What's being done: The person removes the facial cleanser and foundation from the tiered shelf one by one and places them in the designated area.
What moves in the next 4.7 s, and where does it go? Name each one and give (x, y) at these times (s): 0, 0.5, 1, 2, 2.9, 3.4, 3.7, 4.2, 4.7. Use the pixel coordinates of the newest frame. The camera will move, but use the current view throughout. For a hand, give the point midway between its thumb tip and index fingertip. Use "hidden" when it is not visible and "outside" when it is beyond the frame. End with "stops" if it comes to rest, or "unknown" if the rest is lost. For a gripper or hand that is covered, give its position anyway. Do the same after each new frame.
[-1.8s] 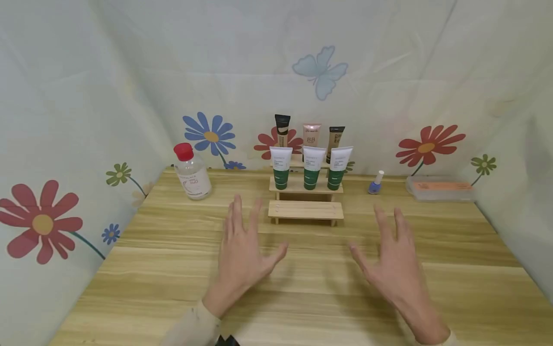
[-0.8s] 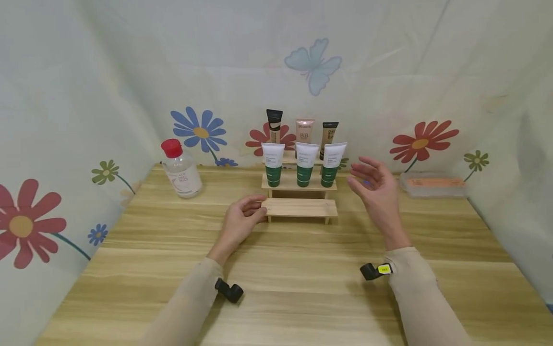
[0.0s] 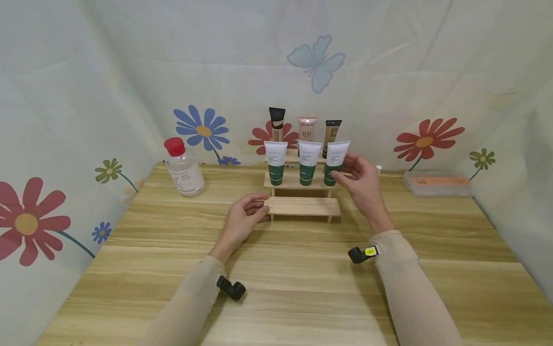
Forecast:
white and green facial cleanser tube: (334, 162) (339, 162) (384, 153) (465, 181) (441, 217) stops
right hand: (329, 164) (334, 162) (375, 155) (456, 180) (435, 212) (438, 211) (447, 206) (446, 187) (392, 161)

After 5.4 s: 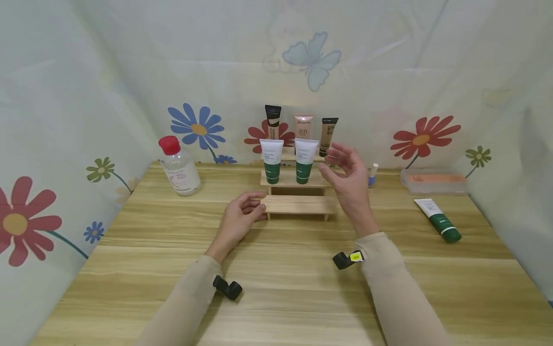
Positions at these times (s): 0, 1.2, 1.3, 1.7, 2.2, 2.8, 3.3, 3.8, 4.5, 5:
white and green facial cleanser tube: (304, 161) (305, 161) (305, 162) (321, 152) (379, 145) (434, 148) (435, 166) (412, 197) (400, 210) (396, 217)
right hand: (319, 156) (301, 162) (302, 161) (317, 154) (372, 145) (426, 149) (429, 164) (405, 193) (395, 205) (395, 206)

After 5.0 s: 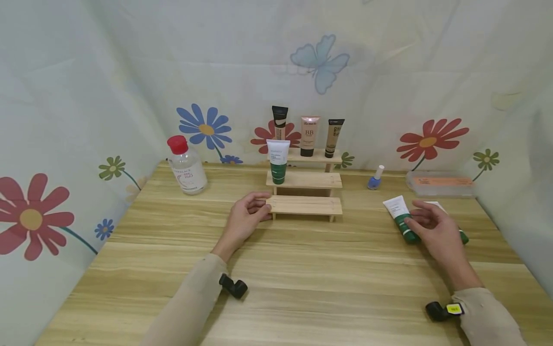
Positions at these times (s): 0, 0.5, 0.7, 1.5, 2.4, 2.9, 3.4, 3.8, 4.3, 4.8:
white and green facial cleanser tube: (278, 161) (278, 161) (278, 161) (278, 161) (278, 161) (278, 161) (278, 161) (288, 161) (331, 153) (373, 158)
right hand: (400, 208) (407, 204) (408, 199) (363, 164) (284, 159) (276, 159) (276, 159) (285, 159) (326, 154) (368, 157)

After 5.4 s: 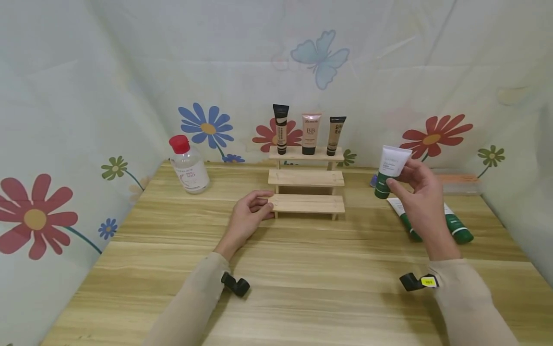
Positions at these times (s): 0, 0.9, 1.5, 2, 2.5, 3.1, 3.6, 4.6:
white and green facial cleanser tube: (390, 171) (374, 207) (371, 209) (369, 211) stops
right hand: (383, 168) (369, 201) (365, 201) (364, 203) (372, 201) (382, 172) (349, 143) (329, 134)

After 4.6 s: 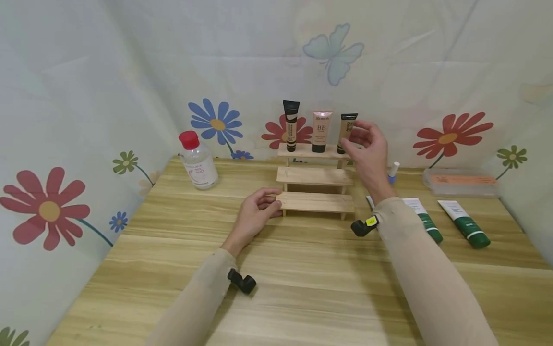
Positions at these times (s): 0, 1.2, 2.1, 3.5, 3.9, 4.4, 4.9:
tan foundation tube with black cap: (346, 133) (370, 132) (429, 143) (507, 243) (504, 270) (492, 276) (492, 283)
right hand: (340, 132) (362, 130) (420, 139) (499, 236) (492, 259) (487, 266) (486, 266)

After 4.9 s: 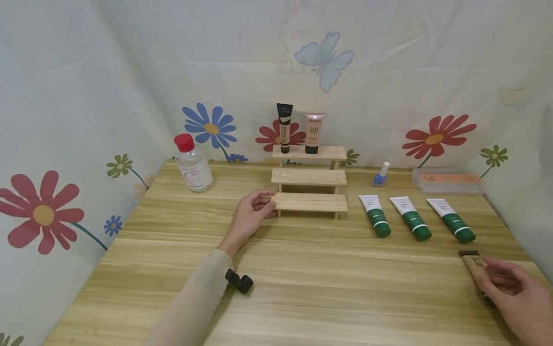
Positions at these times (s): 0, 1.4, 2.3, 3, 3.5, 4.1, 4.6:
pink BB cream tube: (314, 133) (314, 133) (314, 133) (314, 133) (313, 133) (316, 132) (333, 128)
right hand: (472, 261) (414, 162) (339, 130) (312, 127) (308, 130) (311, 130) (327, 126)

